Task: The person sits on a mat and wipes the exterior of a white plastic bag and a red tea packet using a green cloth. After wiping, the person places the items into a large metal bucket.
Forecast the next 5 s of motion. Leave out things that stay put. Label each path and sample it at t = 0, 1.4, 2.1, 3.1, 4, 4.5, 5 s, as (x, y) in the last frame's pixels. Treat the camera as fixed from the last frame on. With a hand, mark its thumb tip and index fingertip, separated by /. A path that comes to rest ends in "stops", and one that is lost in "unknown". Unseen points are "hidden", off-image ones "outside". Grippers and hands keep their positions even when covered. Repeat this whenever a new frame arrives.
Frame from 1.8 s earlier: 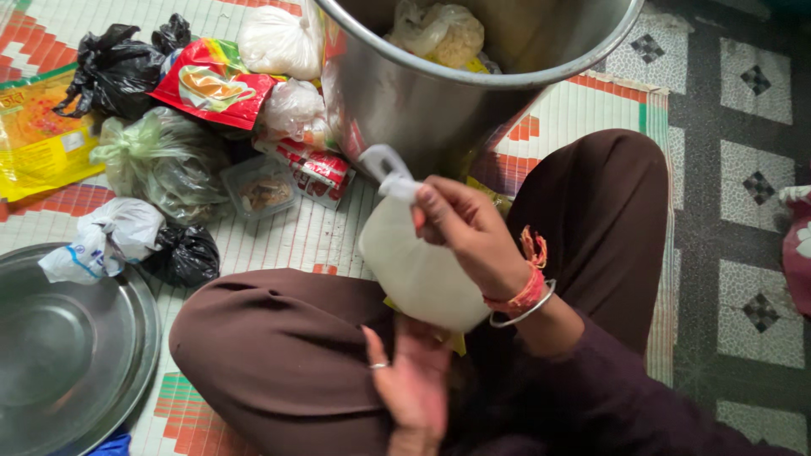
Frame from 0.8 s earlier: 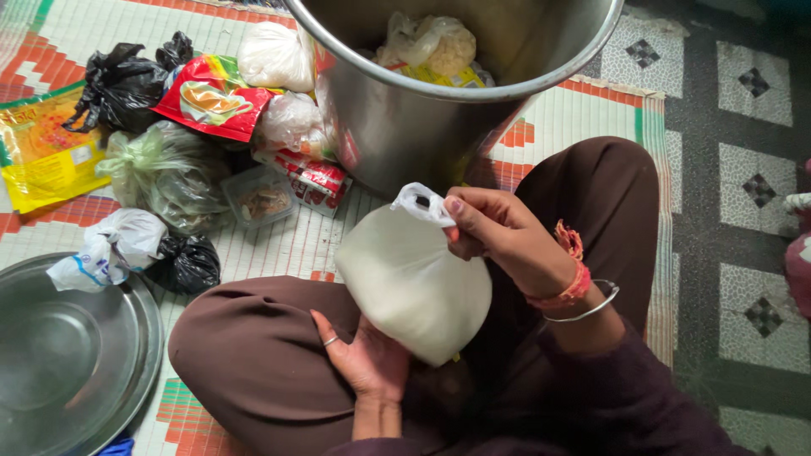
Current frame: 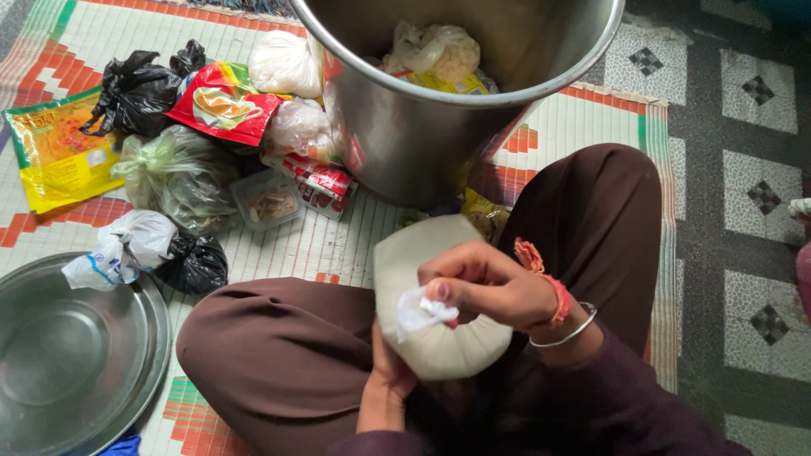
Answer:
large white filled plastic bag: (433, 304) (365, 289) outside (413, 105) (398, 57) stops
green cloth: (412, 218) (412, 218) (412, 218) (412, 218) (412, 218) (412, 228) (412, 235)
left hand: (396, 297)/(439, 296) (287, 281)/(335, 257) (286, 34)/(308, 34) (367, 30)/outside (389, 59)/(362, 6) (458, 170)/(421, 109) (346, 247)/(305, 205)
right hand: (436, 288)/(457, 317) (320, 140)/(293, 170) outside (363, 44)/(367, 59) (404, 94)/(392, 82) (454, 163)/(442, 109) (410, 280)/(404, 242)

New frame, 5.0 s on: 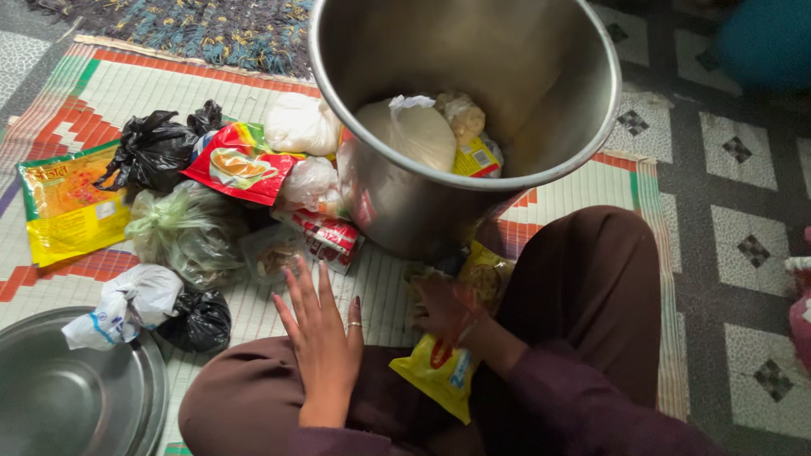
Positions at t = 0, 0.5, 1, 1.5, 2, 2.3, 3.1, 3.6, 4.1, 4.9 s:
green cloth: (418, 279) (368, 276) (380, 287) (386, 290) (387, 292) (383, 329) (333, 272) (298, 271) (304, 278) (311, 281)
left hand: (357, 299)/(320, 259) (283, 242)/(240, 214) (277, 222)/(281, 230) (267, 335)/(259, 306) (263, 350)/(264, 324) (258, 355)/(261, 323) (273, 373)/(277, 339) (280, 376)/(284, 340) (263, 347)/(265, 323) (295, 321)/(284, 299)
right hand: (416, 322)/(410, 284) (380, 285)/(371, 268) (373, 278)/(384, 278) (401, 295)/(391, 273) (405, 298)/(397, 277) (384, 313)/(392, 312) (327, 283)/(358, 263) (314, 231)/(322, 236) (321, 242)/(317, 250) (308, 232)/(307, 246)

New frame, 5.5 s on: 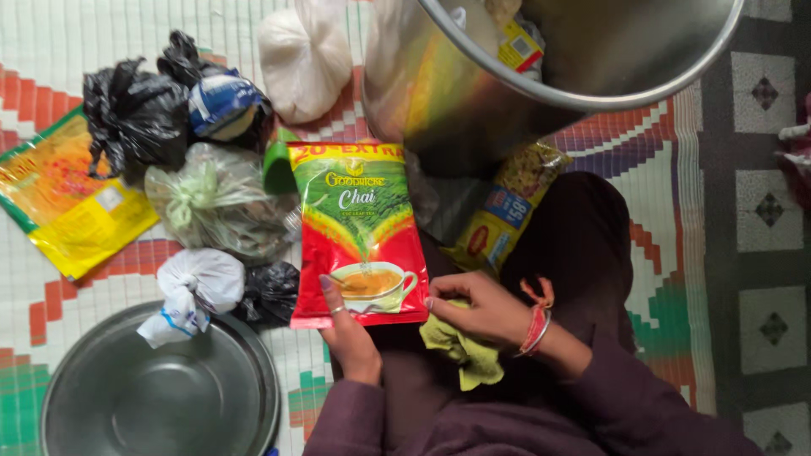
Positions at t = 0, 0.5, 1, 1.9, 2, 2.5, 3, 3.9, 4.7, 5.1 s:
green cloth: (463, 347) (399, 247) (372, 212) (345, 262) (333, 308) (375, 220) (377, 200) (399, 201) (411, 309) (368, 211)
red and green tea packet: (357, 234) (402, 292) (381, 298) (380, 283) (384, 278) (379, 287) (383, 285) (382, 284) (386, 283) (379, 279)
left hand: (325, 286)/(335, 273) (369, 327)/(368, 313) (321, 323)/(347, 338) (326, 319)/(347, 314) (325, 323)/(346, 314) (325, 323)/(347, 320) (317, 328)/(344, 320) (310, 328)/(337, 318) (326, 321)/(342, 315) (307, 326)/(326, 330)
right hand: (426, 310)/(436, 317) (384, 273)/(383, 227) (371, 225)/(361, 188) (347, 300)/(330, 262) (337, 346)/(316, 302) (370, 251)/(359, 220) (387, 218)/(373, 196) (393, 206)/(387, 176) (436, 321)/(413, 313) (362, 238)/(348, 200)

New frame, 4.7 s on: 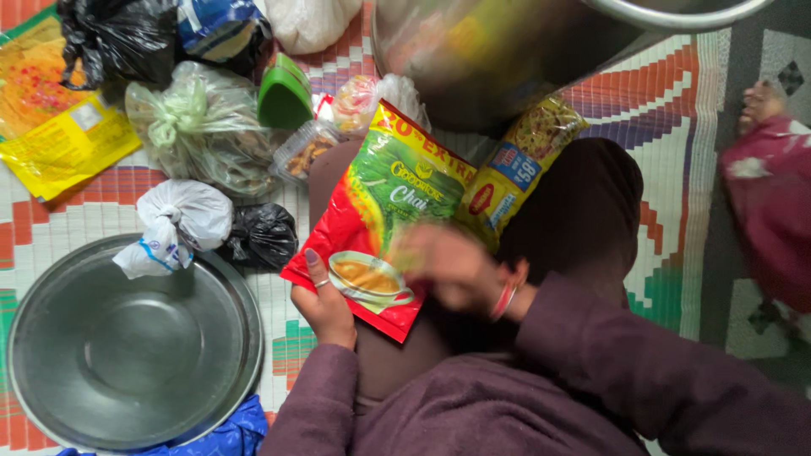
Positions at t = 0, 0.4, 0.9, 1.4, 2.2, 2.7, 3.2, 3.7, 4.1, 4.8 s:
green cloth: (405, 251) (368, 136) (365, 186) (342, 265) (343, 259) (427, 131) (336, 184) (394, 222) (382, 138) (360, 228)
left hand: (310, 258)/(328, 255) (289, 264)/(310, 273) (283, 262)/(312, 272) (282, 256)/(311, 279) (289, 246)/(314, 274) (292, 249)/(319, 274) (290, 249)/(317, 282) (293, 250)/(319, 280) (287, 251)/(317, 274) (293, 250)/(323, 266)
right hand: (430, 267)/(407, 254) (359, 167)/(347, 120) (387, 211)/(354, 190) (371, 323)/(342, 279) (363, 306)/(340, 265) (422, 149)/(427, 109) (352, 223)/(326, 188) (393, 265)/(383, 221) (388, 158)/(376, 134) (399, 268)/(350, 241)

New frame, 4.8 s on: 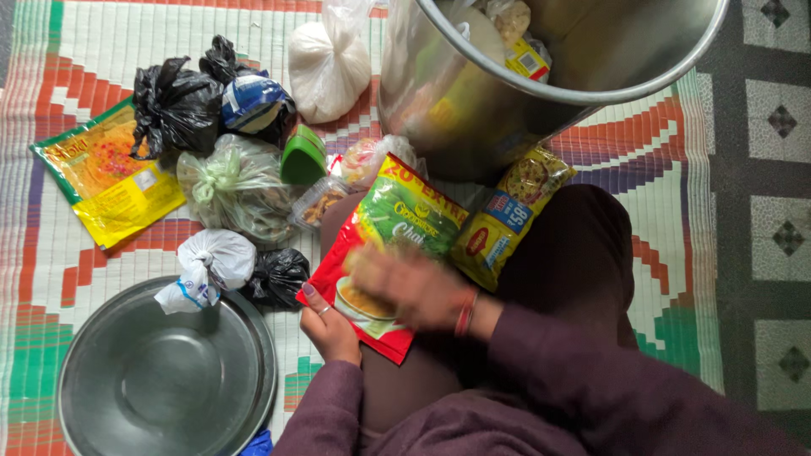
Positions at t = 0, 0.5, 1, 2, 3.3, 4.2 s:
green cloth: (362, 263) (388, 282) (401, 177) (438, 201) (350, 295) (390, 185)
right hand: (399, 299)/(353, 273) (383, 310)/(381, 265) (398, 185)/(391, 163) (436, 209)/(436, 182) (380, 343)/(340, 313) (392, 200)/(386, 171)

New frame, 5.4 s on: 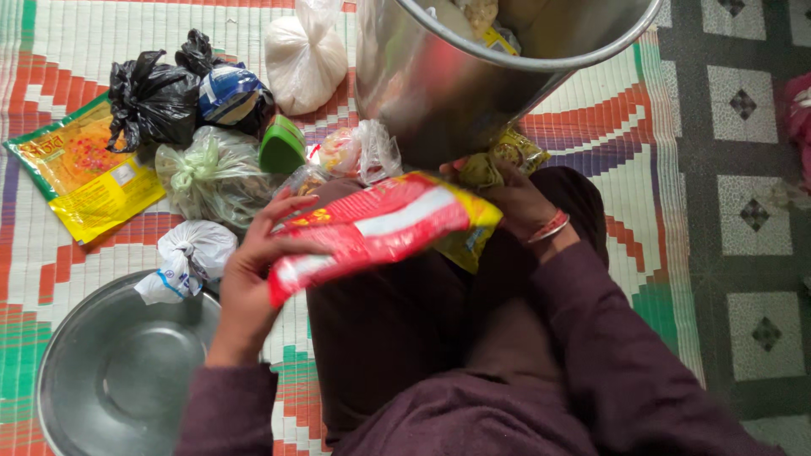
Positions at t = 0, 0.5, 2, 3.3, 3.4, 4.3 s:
green cloth: (479, 171) (444, 183) (347, 242) (332, 282) (322, 252) (364, 255)
red and green tea packet: (378, 231) (389, 254) stops
left hand: (321, 278)/(322, 252) (361, 336)/(386, 305) (307, 268)/(316, 267) (305, 265)/(316, 259) stops
right hand: (469, 191)/(454, 164) (442, 199)/(443, 168) (354, 294)/(342, 249) (349, 331)/(323, 290) (334, 301)/(312, 260) (371, 304)/(355, 266)

